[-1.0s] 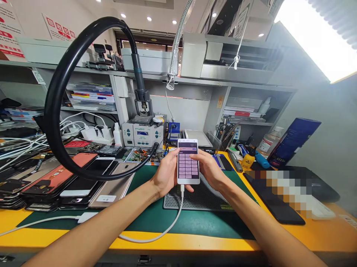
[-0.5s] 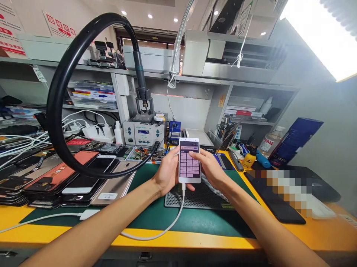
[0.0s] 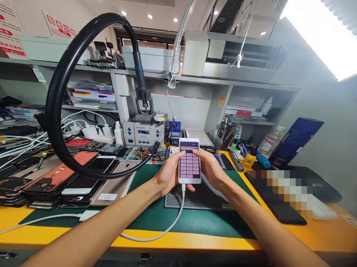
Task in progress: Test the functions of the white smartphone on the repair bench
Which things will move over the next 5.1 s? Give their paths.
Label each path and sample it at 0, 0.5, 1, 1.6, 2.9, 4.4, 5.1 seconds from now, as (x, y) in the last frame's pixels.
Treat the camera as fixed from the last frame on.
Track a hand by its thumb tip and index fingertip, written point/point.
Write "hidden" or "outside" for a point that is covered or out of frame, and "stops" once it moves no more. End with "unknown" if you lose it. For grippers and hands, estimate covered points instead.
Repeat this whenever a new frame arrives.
white smartphone: (190, 161) (189, 161) (190, 161) (190, 161) (192, 162) (191, 169) (189, 173)
left hand: (186, 151)/(198, 154) (183, 148)/(199, 153) (182, 148)/(199, 153) (184, 148)/(202, 155) (185, 150)/(201, 158) (188, 158)/(202, 161) (185, 159)/(198, 164)
right hand: (193, 150)/(188, 155) (194, 149)/(188, 154) (191, 152)/(188, 155) (194, 149)/(188, 158) (196, 154)/(189, 154) (206, 170)/(195, 162) (202, 167)/(211, 174)

